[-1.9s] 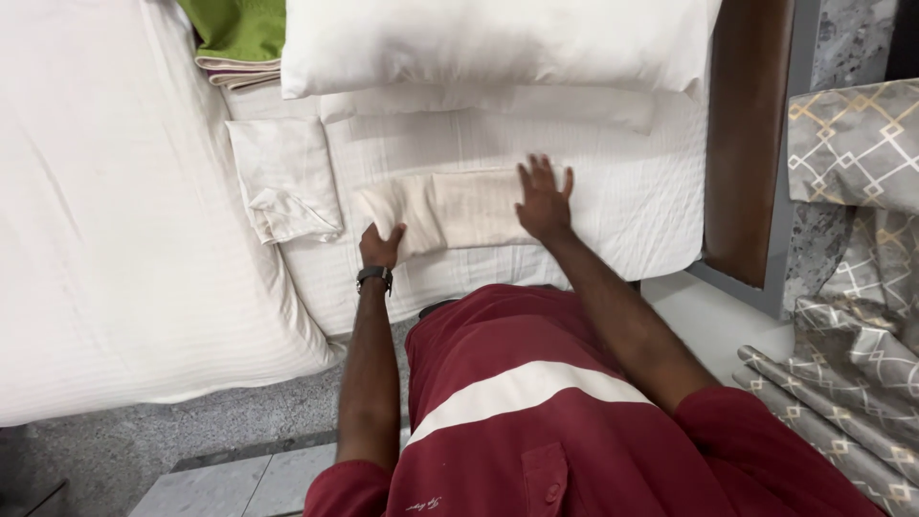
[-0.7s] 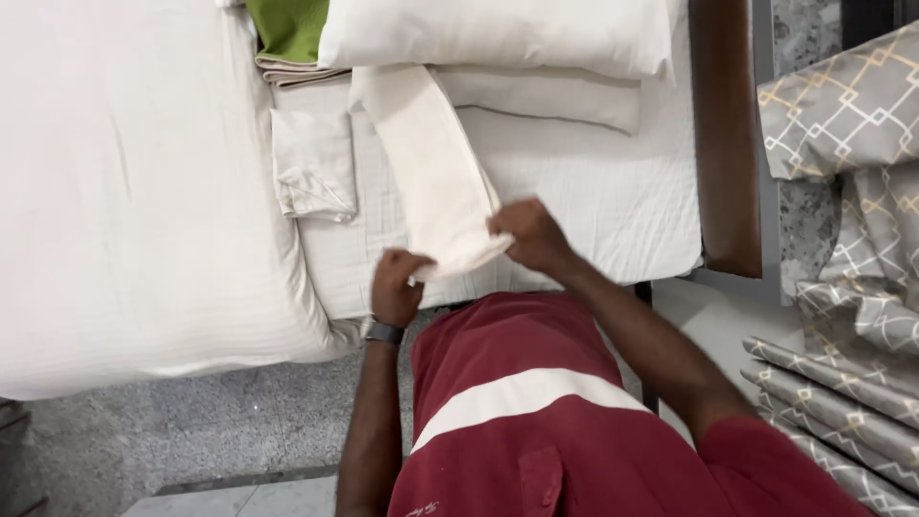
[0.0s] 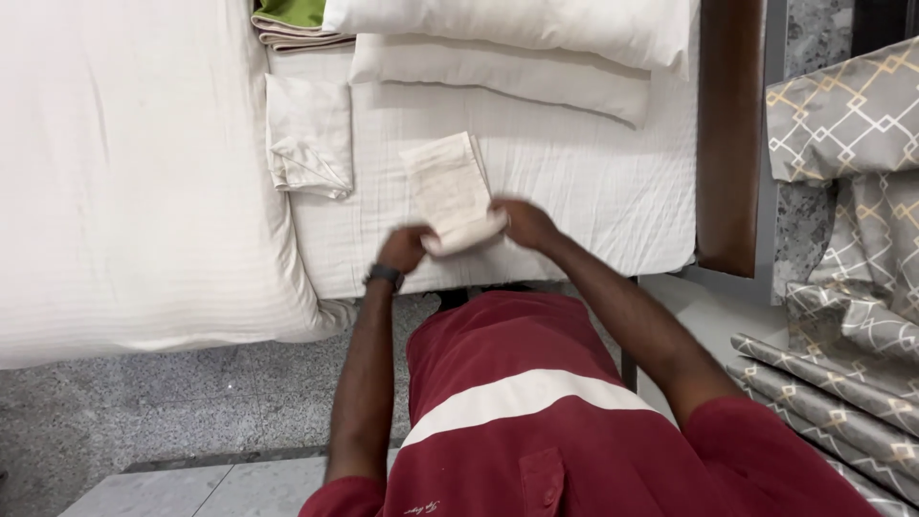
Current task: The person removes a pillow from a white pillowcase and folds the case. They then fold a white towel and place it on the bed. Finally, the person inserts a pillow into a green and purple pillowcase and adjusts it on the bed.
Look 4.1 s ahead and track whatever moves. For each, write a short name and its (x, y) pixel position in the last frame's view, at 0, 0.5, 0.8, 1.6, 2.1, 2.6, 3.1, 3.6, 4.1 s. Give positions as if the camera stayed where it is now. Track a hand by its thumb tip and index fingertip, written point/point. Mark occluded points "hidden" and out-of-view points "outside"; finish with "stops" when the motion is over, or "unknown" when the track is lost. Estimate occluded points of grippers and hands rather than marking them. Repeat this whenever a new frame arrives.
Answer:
cream folded pillowcase: (451, 194) (446, 182) (445, 182) (461, 246) (532, 206) (547, 247) (571, 244) (512, 187) (346, 139)
white folded pillowcase: (309, 135) (309, 135) (309, 135) (309, 135) (309, 135) (309, 135) (336, 128) (333, 129) hidden
left hand: (422, 249)/(436, 236) (430, 235)/(411, 225) (433, 234)/(418, 231) (450, 270)/(428, 262) (518, 236)/(517, 192) (391, 228)/(391, 217) (362, 168)/(363, 153) (352, 198)/(347, 196) (309, 167)/(312, 169)
right hand: (502, 223)/(491, 209) (483, 231)/(498, 207) (477, 232)/(495, 204) (508, 266)/(511, 262) (534, 200)/(501, 201) (545, 257)/(584, 233) (579, 265)/(616, 231) (532, 193)/(560, 156) (406, 181)/(426, 169)

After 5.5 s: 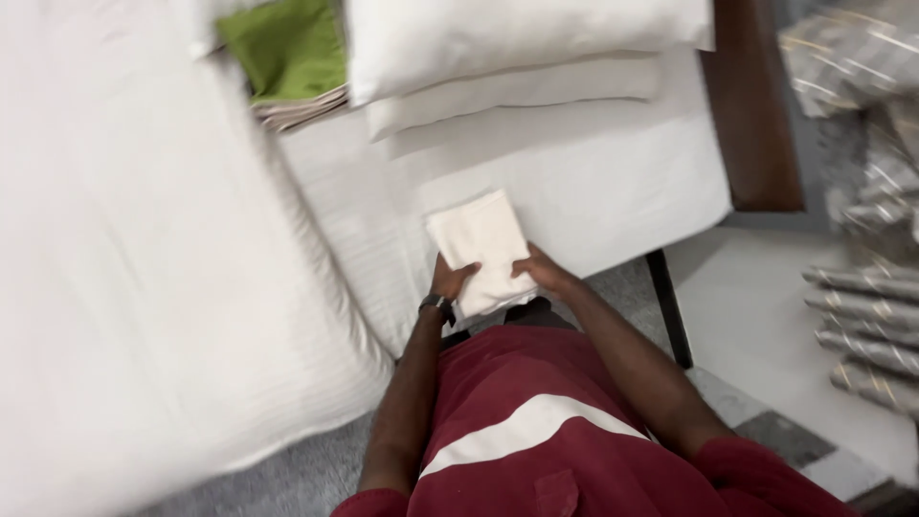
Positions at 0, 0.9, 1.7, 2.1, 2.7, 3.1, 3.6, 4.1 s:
cream folded pillowcase: (481, 250) (668, 72) stops
large plump white pillow: (524, 34) (524, 34) outside outside outside (648, 8) (647, 28) (732, 42)
large flatter white pillow: (517, 90) (517, 90) (633, 71) (592, 145) (610, 145) (603, 104) (595, 52) outside
left hand: (482, 263)/(461, 242) (424, 101)/(396, 108) (454, 91)/(462, 96) (476, 65)/(456, 67) (539, 24)/(520, 44) (521, 124)/(519, 129) (538, 93)/(538, 89) (577, 87)/(573, 56)
right hand: (512, 275)/(515, 245) (700, 48)/(692, 44) (740, 113)/(742, 106) (686, 221)/(688, 227) (734, 55)/(716, 71) (717, 165)/(711, 172) (691, 194)/(669, 196) (681, 221)/(664, 220)

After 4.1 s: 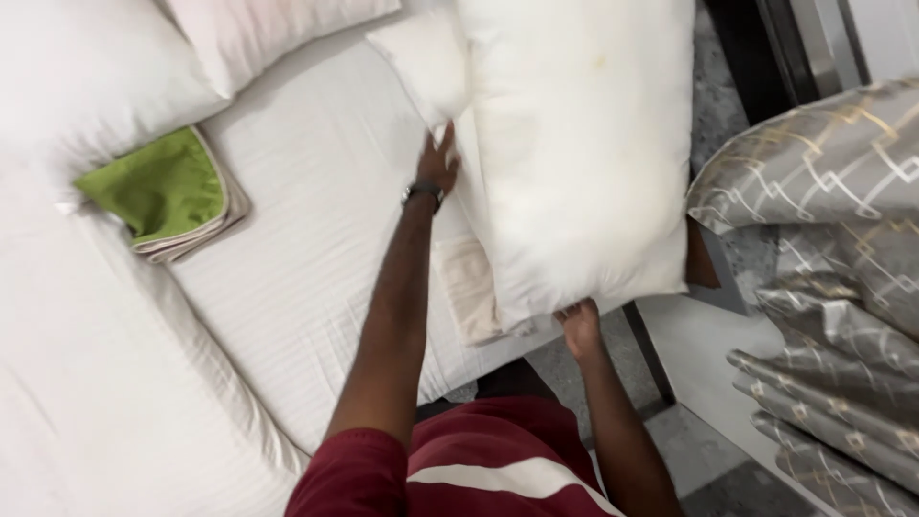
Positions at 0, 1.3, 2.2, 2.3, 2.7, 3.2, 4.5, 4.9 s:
large plump white pillow: (582, 151) (446, 125) stops
large flatter white pillow: (438, 79) (364, 140) stops
green and purple cushion cover with cream back: (164, 188) (164, 188) (149, 270) (196, 291) (258, 397) (251, 339) (316, 315) (270, 295)
small white cushion with pink tinge: (93, 79) (93, 79) (93, 79) (93, 79) (93, 79) (93, 79) hidden (254, 149)
left hand: (459, 157)/(450, 123) (196, 275)/(182, 264) (216, 334)/(223, 332) (211, 363)/(226, 372) (190, 397)/(206, 406) (246, 359)/(235, 353) (330, 347)/(282, 312) (277, 318)/(233, 303)
right hand: (583, 292)/(572, 283) (209, 256)/(186, 227) (192, 297)/(188, 294) (234, 327)/(236, 325) (280, 434)/(271, 438) (312, 353)/(294, 357) unknown

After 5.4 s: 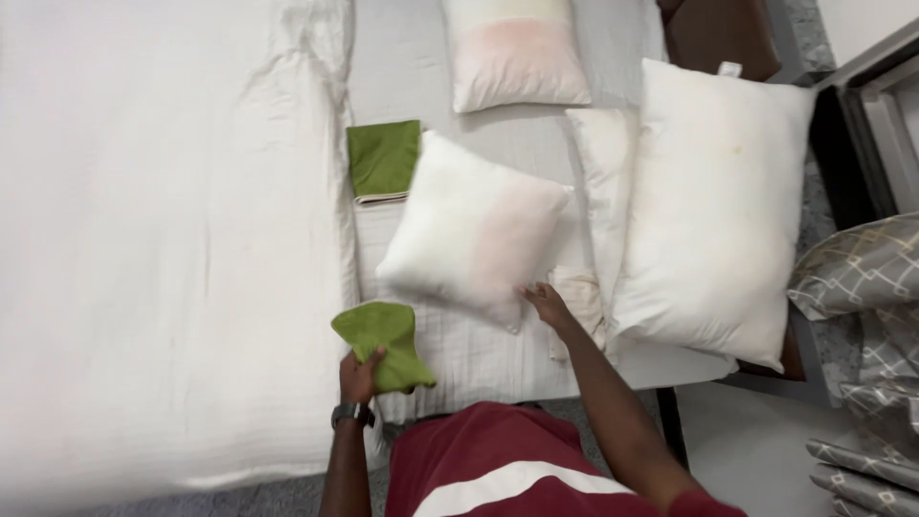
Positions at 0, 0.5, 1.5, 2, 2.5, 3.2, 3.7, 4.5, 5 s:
green and purple cushion cover with cream back: (382, 345) (380, 295) (532, 292) (500, 323) (494, 324) (486, 284) (480, 290) (464, 253) (423, 269)
small white cushion with pink tinge: (474, 230) (521, 236) (489, 320) (489, 320) (489, 320) (489, 320) (486, 373) (676, 300) (508, 307)
left hand: (383, 343)/(379, 336) (371, 316)/(369, 298) (467, 313)/(468, 296) (435, 345)/(432, 349) (447, 337)/(441, 331) (431, 339)/(426, 337) (364, 320)/(368, 321) (399, 300)/(409, 290) (421, 340)/(409, 327)
right hand: (523, 285)/(535, 284) (531, 301)/(541, 294) (555, 321)/(557, 305) (577, 359)/(567, 346) (563, 352)/(559, 349) (539, 321)/(565, 309) (552, 342)/(553, 351) (654, 321)/(673, 316) (541, 386)/(534, 377)

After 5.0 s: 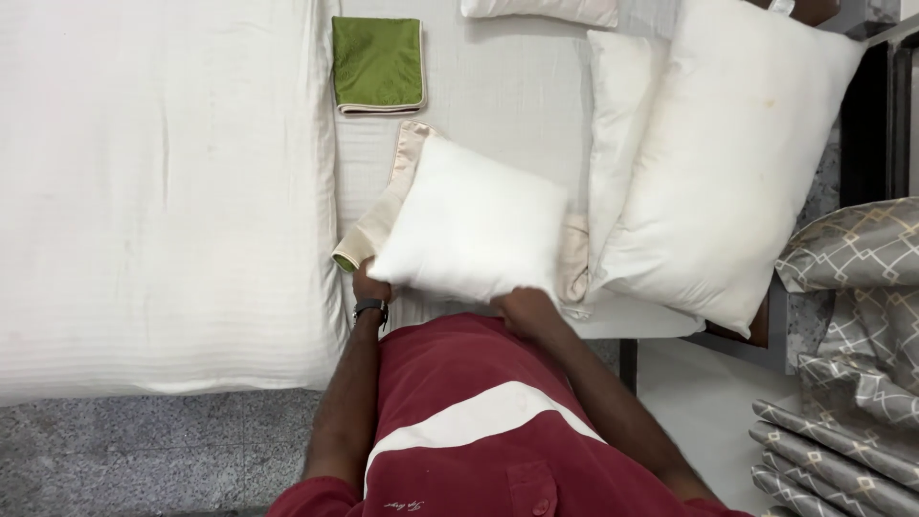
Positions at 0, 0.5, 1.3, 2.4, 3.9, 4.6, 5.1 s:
green and purple cushion cover with cream back: (388, 198) (397, 206) (409, 195) (416, 188) (424, 196) (427, 175) (415, 172)
small white cushion with pink tinge: (474, 223) (474, 230) (482, 242) (499, 246) (494, 253) (497, 232) (501, 218)
left hand: (389, 271)/(376, 258) (388, 277)/(383, 264) (400, 282)/(403, 281) (424, 226)/(422, 207) (379, 278)/(375, 270) (397, 239)/(402, 240) (411, 240)/(411, 242)
right hand: (508, 303)/(501, 294) (504, 201)/(515, 186) (449, 198)/(470, 191) (475, 256)/(497, 230) (527, 231)/(529, 204) (436, 304)/(409, 265) (447, 217)/(433, 188)

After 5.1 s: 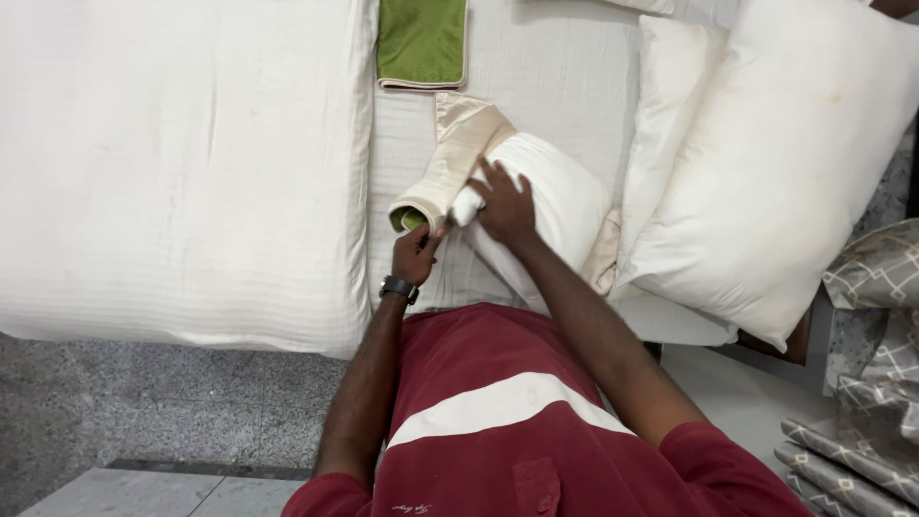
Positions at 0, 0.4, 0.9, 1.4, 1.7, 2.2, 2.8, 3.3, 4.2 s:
green and purple cushion cover with cream back: (451, 161) (458, 160) (442, 164) (443, 176) (467, 110) (500, 137) (524, 168) (436, 172) (414, 216)
small white cushion with pink tinge: (534, 215) (541, 215) (500, 226) (493, 238) (482, 208) (481, 252) (495, 255) (433, 251) (422, 247)
left hand: (440, 229)/(440, 232) (465, 231)/(453, 243) (423, 249)/(395, 240) (416, 243)/(393, 238) (450, 199)/(426, 170) (491, 197)/(470, 159) (491, 184)/(478, 153) (374, 194)/(360, 184) (378, 300)/(372, 295)
right hand: (479, 209)/(467, 179) (475, 188)/(501, 168) (523, 169)/(547, 153) (538, 228)/(548, 237) (470, 247)/(485, 250) (509, 203)/(515, 176) (504, 234)/(503, 231) (497, 231)/(492, 206) (475, 259)/(481, 264)

